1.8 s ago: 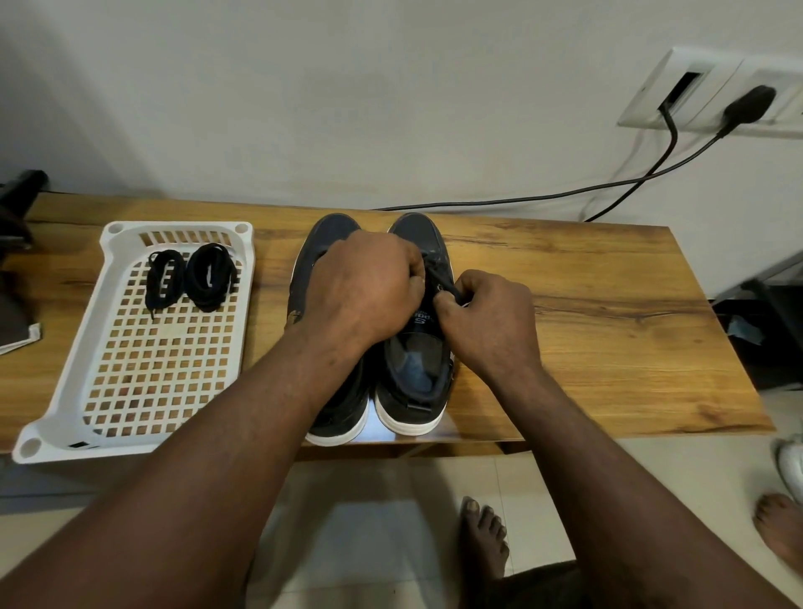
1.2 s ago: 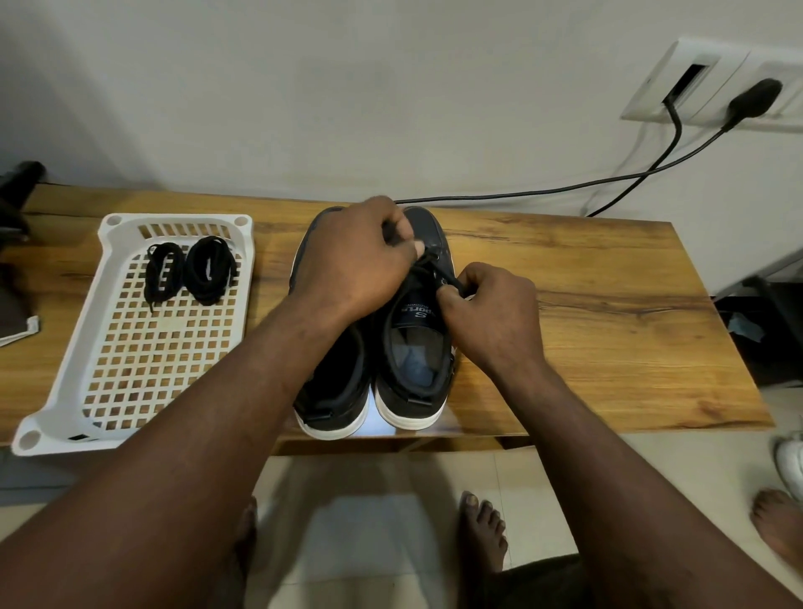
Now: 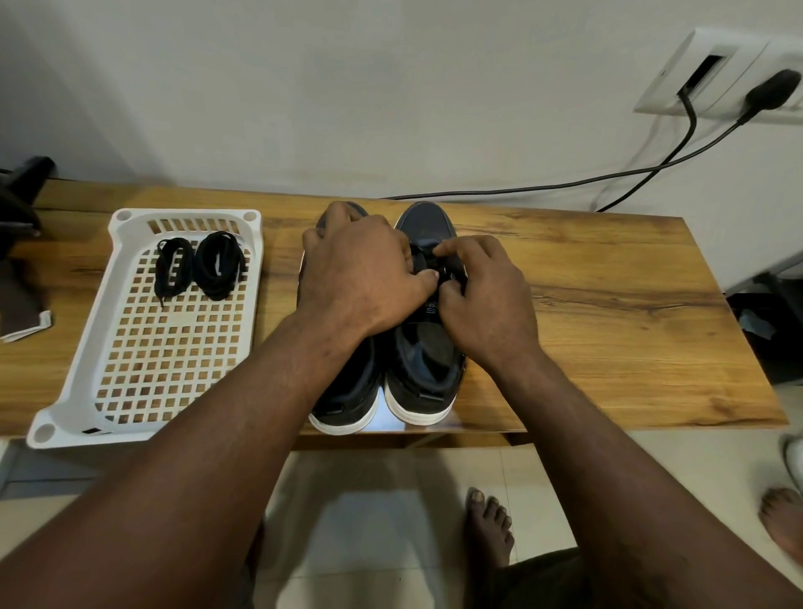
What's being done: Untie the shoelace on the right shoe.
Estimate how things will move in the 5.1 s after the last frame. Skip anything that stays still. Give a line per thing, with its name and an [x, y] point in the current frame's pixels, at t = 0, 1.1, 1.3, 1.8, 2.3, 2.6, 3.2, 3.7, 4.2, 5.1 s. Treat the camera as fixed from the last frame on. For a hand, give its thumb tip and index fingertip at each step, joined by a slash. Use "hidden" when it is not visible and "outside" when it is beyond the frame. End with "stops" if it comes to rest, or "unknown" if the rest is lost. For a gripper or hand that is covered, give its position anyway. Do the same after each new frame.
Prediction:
black shoelace: [430, 261] [445, 259] [426, 258] [431, 256] [428, 259] [452, 254] [434, 257] [440, 259] [470, 287] [450, 263]
left hand: [431, 264]/[403, 273] [389, 255]/[398, 271] [393, 254]/[401, 263] [394, 256]/[396, 274] [410, 257]/[398, 268] [423, 261]/[401, 272] [411, 253]/[399, 263] [407, 253]/[388, 278] [421, 265]/[437, 242] [423, 249]/[435, 242]
right hand: [444, 282]/[439, 247] [480, 234]/[494, 241] [437, 248]/[451, 249] [458, 240]/[460, 247] [439, 261]/[442, 273] [515, 216]/[495, 233] [460, 242]/[457, 255] [462, 233]/[469, 277] [492, 281]/[498, 288] [463, 278]/[465, 274]

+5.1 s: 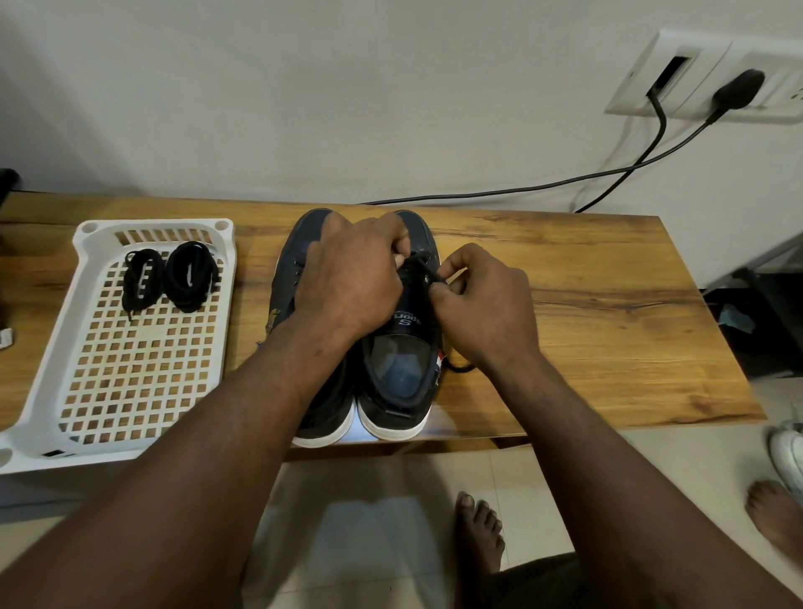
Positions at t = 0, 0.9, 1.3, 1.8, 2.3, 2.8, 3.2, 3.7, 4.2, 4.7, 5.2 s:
black shoelace: [424, 269] [422, 261] [417, 260] [422, 269] [410, 262] [417, 257] [427, 272] [410, 262] [400, 262] [384, 266] [381, 262]
left hand: [397, 255]/[408, 247] [412, 217]/[403, 248] [391, 200]/[392, 239] [409, 274]/[376, 277] [402, 212]/[382, 203] [386, 218]/[397, 228] [416, 268]/[405, 272] [365, 232]/[377, 230] [404, 288]/[372, 283] [375, 273]/[360, 271] [375, 269]/[360, 271]
right hand: [437, 284]/[439, 279] [439, 281]/[445, 265] [439, 281]/[443, 273] [438, 281]/[439, 278] [437, 282]/[437, 279] [439, 281]/[439, 279] [439, 280]/[437, 280] [440, 279]/[438, 277] [422, 281]/[428, 240] [397, 269]/[400, 263] [394, 261]/[399, 266]

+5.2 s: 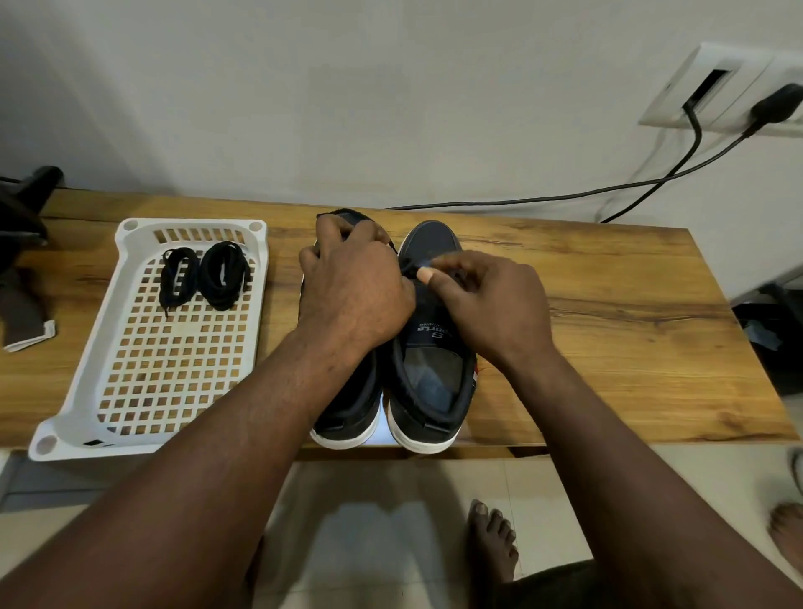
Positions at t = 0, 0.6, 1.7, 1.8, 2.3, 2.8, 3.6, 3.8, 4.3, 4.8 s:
black shoelace: [413, 267] [445, 254] [417, 270] [415, 261] [424, 266] [479, 284] [450, 271] [443, 260] [454, 268] [452, 273]
left hand: [407, 274]/[391, 276] [403, 277]/[392, 281] [403, 272]/[388, 271] [401, 273]/[386, 271] [405, 275]/[388, 279] [406, 281]/[433, 231] [437, 269]/[436, 270] [410, 232]/[419, 238] [435, 231]/[436, 249] [429, 248]/[415, 264]
right hand: [428, 267]/[431, 271] [510, 218]/[502, 222] [428, 277]/[433, 275] [437, 265]/[439, 277] [431, 274]/[436, 272] [493, 254]/[503, 269] [450, 284]/[464, 285] [461, 286]/[471, 277] [463, 286]/[470, 287] [463, 286]/[470, 287]

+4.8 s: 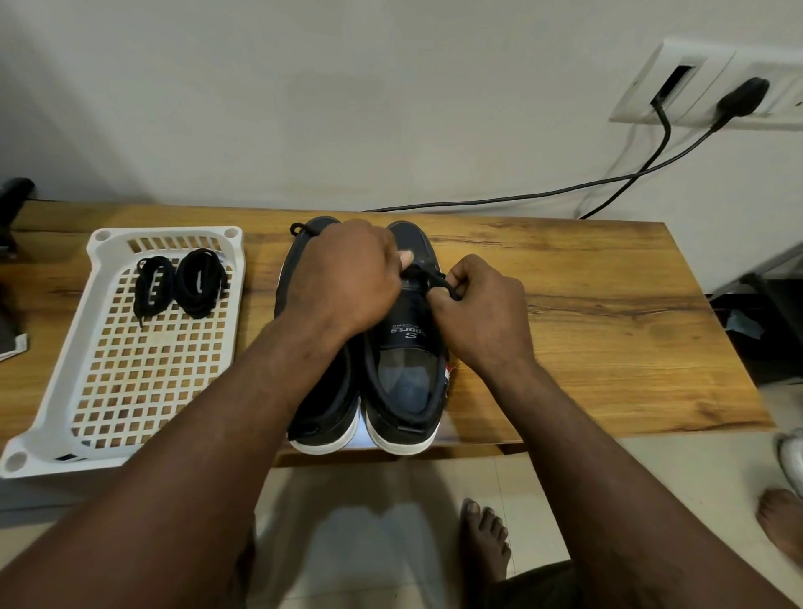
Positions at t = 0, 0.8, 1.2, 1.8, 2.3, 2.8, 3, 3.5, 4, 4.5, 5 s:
black shoelace: [427, 274] [428, 275] [427, 272] [416, 269] [425, 267] [421, 272] [420, 264] [375, 195] [392, 180] [387, 253] [387, 223]
left hand: [403, 249]/[390, 266] [400, 260]/[396, 261] [409, 239]/[396, 240] [388, 194]/[378, 229] [410, 237]/[406, 252] [402, 280]/[389, 273] [409, 249]/[407, 254] [382, 178]/[392, 198] [393, 143]/[401, 170] [392, 260]/[381, 253] [400, 217]/[409, 234]
right hand: [438, 286]/[446, 287] [440, 287]/[445, 287] [442, 287]/[445, 288] [443, 285]/[446, 287] [441, 287]/[445, 287] [441, 287]/[444, 288] [441, 285]/[445, 287] [423, 274]/[436, 258] [391, 270]/[394, 295] [418, 241]/[408, 236] [402, 271]/[394, 258]

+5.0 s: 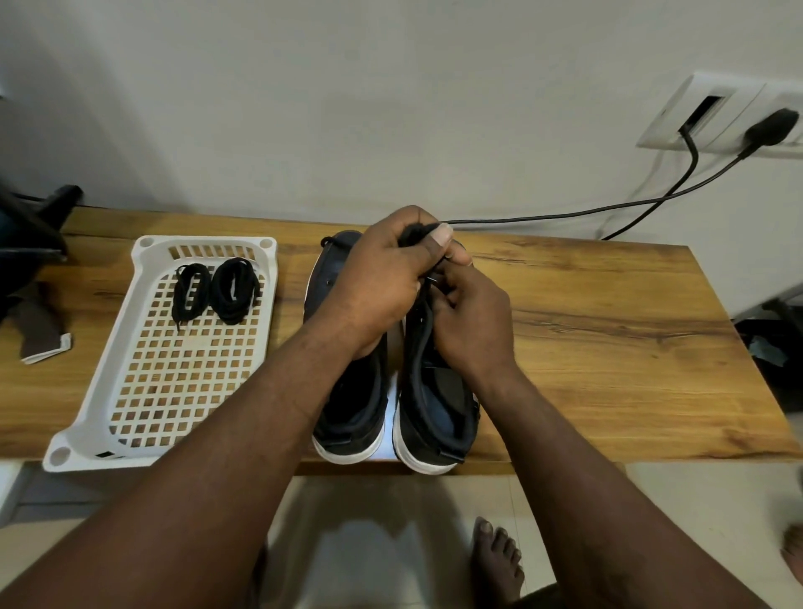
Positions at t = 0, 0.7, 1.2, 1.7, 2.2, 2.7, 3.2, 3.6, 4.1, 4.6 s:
black shoelace: [422, 240] [427, 270] [431, 271] [437, 255] [417, 213] [423, 255] [442, 234] [402, 182] [429, 250] [385, 196]
left hand: [438, 234]/[446, 251] [445, 292]/[423, 278] [409, 287]/[399, 262] [449, 268]/[445, 268] [440, 221]/[442, 228] [451, 258]/[434, 272] [457, 241]/[448, 265] [420, 192]/[427, 219] [427, 254]/[417, 267] [407, 193]/[422, 221]
right hand: [432, 286]/[424, 273] [448, 274]/[433, 281] [464, 260]/[449, 263] [461, 237]/[462, 227] [413, 292]/[409, 268] [449, 271]/[448, 262] [428, 296]/[420, 276] [439, 278]/[434, 274] [440, 276]/[442, 249] [433, 273]/[430, 270]

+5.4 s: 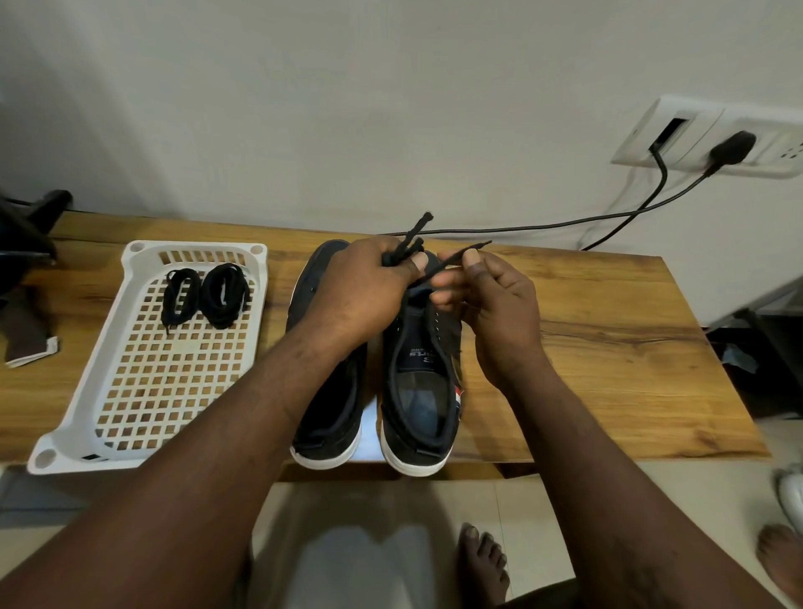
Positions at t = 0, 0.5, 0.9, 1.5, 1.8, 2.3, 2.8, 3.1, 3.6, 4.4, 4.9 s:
black shoelace: [415, 249] [443, 260] [473, 290] [490, 312] [478, 301] [449, 291] [473, 292] [486, 263] [504, 283] [455, 289] [480, 264]
left hand: [421, 252]/[419, 271] [454, 283]/[424, 217] [461, 280]/[459, 288] [469, 283]/[475, 278] [448, 267]/[463, 262] [432, 263]/[462, 256] [444, 281]/[471, 292] [448, 272]/[455, 272] [485, 314]/[473, 325] [455, 255]/[449, 252] [462, 288]/[465, 309]
right hand: [472, 255]/[444, 259] [475, 275]/[474, 272] [501, 276]/[507, 277] [485, 290]/[450, 305] [478, 305]/[457, 303] [467, 292]/[434, 281] [467, 284]/[436, 263] [513, 249]/[494, 218] [507, 258]/[500, 227] [465, 260]/[425, 294] [534, 227]/[524, 230]

